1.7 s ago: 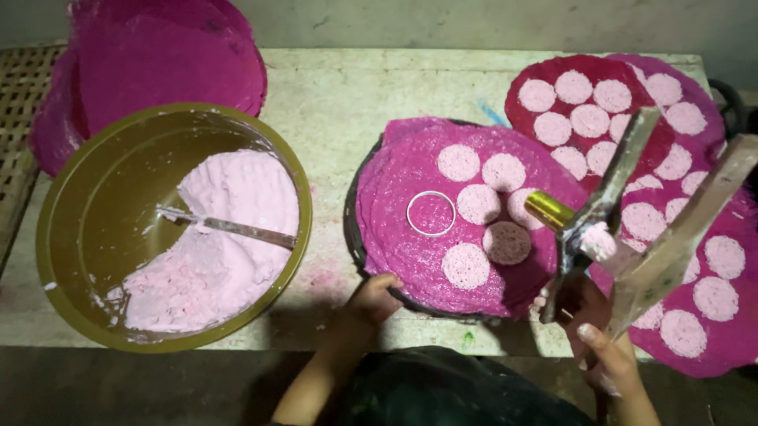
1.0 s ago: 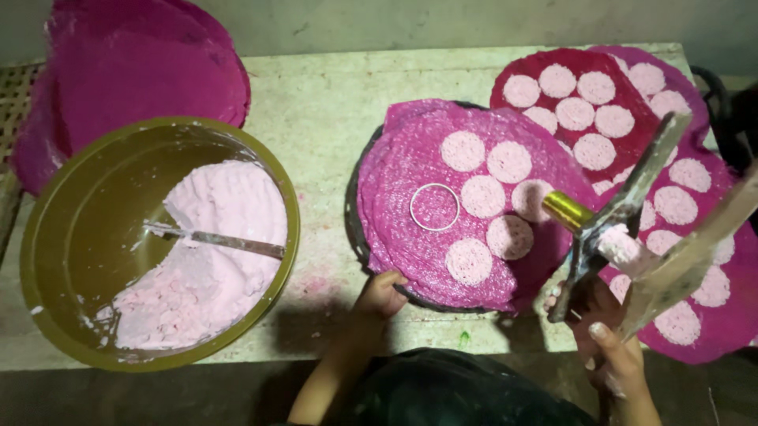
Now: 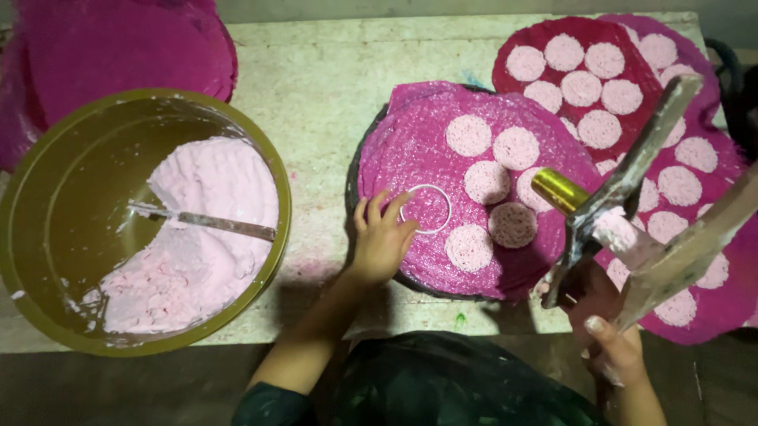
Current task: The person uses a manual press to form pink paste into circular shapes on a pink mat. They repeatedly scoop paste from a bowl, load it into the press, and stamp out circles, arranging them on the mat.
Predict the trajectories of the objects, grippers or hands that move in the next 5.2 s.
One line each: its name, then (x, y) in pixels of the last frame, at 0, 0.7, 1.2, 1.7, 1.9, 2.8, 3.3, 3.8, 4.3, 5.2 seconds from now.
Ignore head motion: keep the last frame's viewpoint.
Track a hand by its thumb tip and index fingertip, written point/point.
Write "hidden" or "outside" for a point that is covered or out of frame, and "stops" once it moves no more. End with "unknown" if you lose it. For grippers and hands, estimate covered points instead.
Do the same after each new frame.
wooden hand press with brass cylinder: (616, 233) (446, 279) (430, 218) (432, 214) (426, 201) (430, 203) (461, 202) (610, 204) (604, 205) (433, 172)
white ring mold: (425, 209) (407, 225) (397, 234) (397, 234) (397, 234) (397, 234) (407, 231) (427, 198) (439, 180) (429, 184)
left hand: (414, 235)/(415, 232) (312, 204)/(380, 170) (311, 172)/(328, 158) (329, 169)/(346, 161) (321, 149)/(340, 144) (334, 146)/(348, 141) (389, 227)/(392, 171) (425, 228)/(421, 159) (448, 186)/(436, 136) (335, 126)/(355, 134)
right hand: (596, 321)/(586, 301) (535, 284)/(505, 306) (479, 221)/(489, 264) (469, 224)/(490, 265) (465, 219)/(475, 226) (464, 215)/(478, 248) (522, 248)/(476, 224) (649, 273)/(594, 222) (646, 273)/(585, 242) (465, 174)/(476, 201)

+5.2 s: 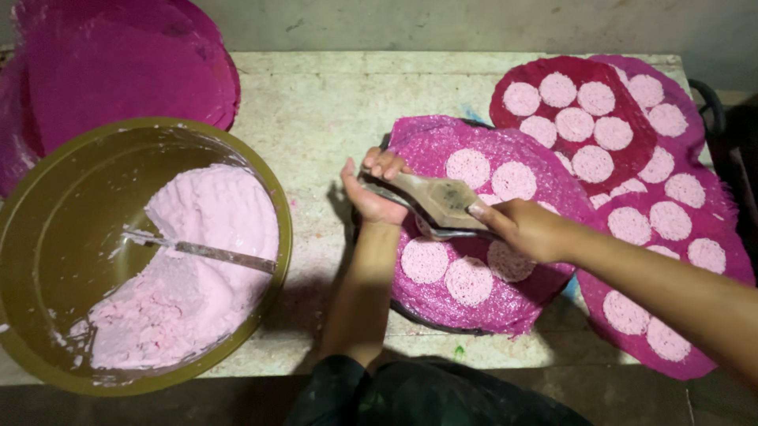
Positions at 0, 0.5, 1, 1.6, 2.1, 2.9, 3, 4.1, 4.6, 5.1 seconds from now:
wooden hand press with brass cylinder: (444, 206) (442, 187) (449, 184) (444, 186) (585, 221) (561, 283) (505, 311) outside outside outside
white ring mold: (435, 220) (435, 220) (435, 220) (435, 220) (443, 209) (417, 154) stops
long flat metal spatula: (204, 251) (204, 251) (204, 251) (204, 251) (204, 251) (204, 251) (204, 251) (204, 251) (168, 227) (211, 237)
left hand: (349, 159)/(368, 167) (351, 137)/(367, 148) (362, 139)/(377, 148) (355, 134)/(382, 131) (459, 234)/(432, 171) (504, 288)/(519, 221) (513, 311)/(530, 259) outside (10, 320)/outside (12, 320)/outside
right hand: (475, 209)/(485, 233) (470, 196)/(483, 196) (481, 191)/(493, 207) (485, 202)/(482, 216) (624, 281)/(575, 261) (593, 338)/(584, 296) (566, 361)/(563, 303) (111, 307)/(69, 317) (153, 246)/(148, 224) (208, 265)/(188, 244)

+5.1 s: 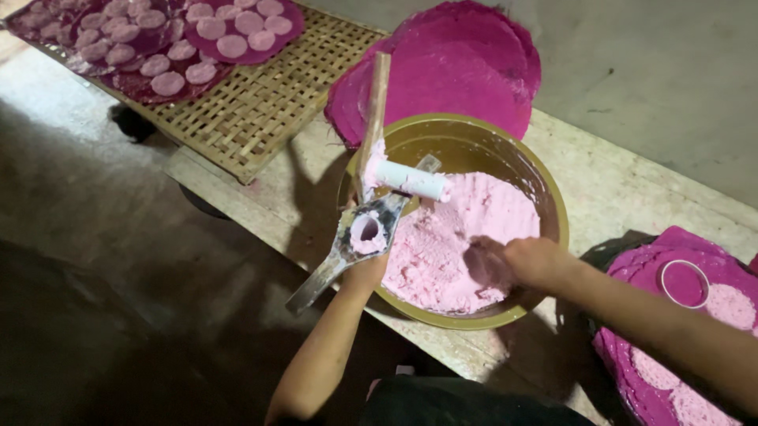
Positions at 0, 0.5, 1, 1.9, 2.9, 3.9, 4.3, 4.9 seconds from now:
wooden hand press with brass cylinder: (368, 221) (370, 191) (437, 222) (407, 226) (394, 214) (387, 165) (520, 260) outside
long flat metal spatula: (476, 245) (494, 252) (507, 229) (516, 243) (504, 239) (425, 239) (401, 252) (401, 252)
left hand: (391, 230)/(373, 205) (392, 191)/(359, 156) (448, 246)/(446, 197) (420, 233)/(412, 176) (402, 210)/(387, 175) (367, 150)/(342, 132) (502, 304)/(519, 293) outside
right hand: (506, 272)/(491, 245) (567, 289)/(537, 260) (518, 250)/(501, 238) (591, 274)/(552, 236) (510, 258)/(490, 236) (477, 279)/(462, 247) (653, 266)/(642, 196) outside

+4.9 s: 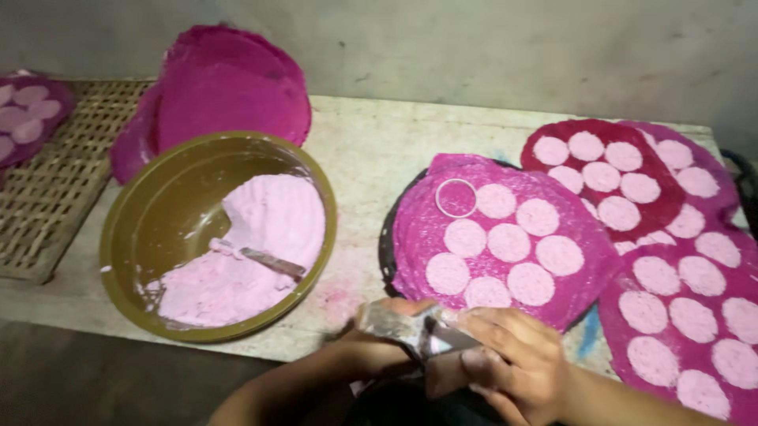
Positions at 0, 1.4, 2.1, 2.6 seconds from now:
wooden hand press with brass cylinder: (426, 341) (549, 273) (456, 288) (443, 223)
pink mat on round black tray: (497, 243) (478, 258) (480, 241) (480, 241)
left hand: (449, 347)/(445, 322) (413, 320)/(389, 283) (357, 202)/(416, 183) (356, 177)/(367, 176)
right hand: (482, 379)/(471, 345) (551, 357)/(557, 315) (513, 300)/(493, 345) (475, 222)/(490, 277)

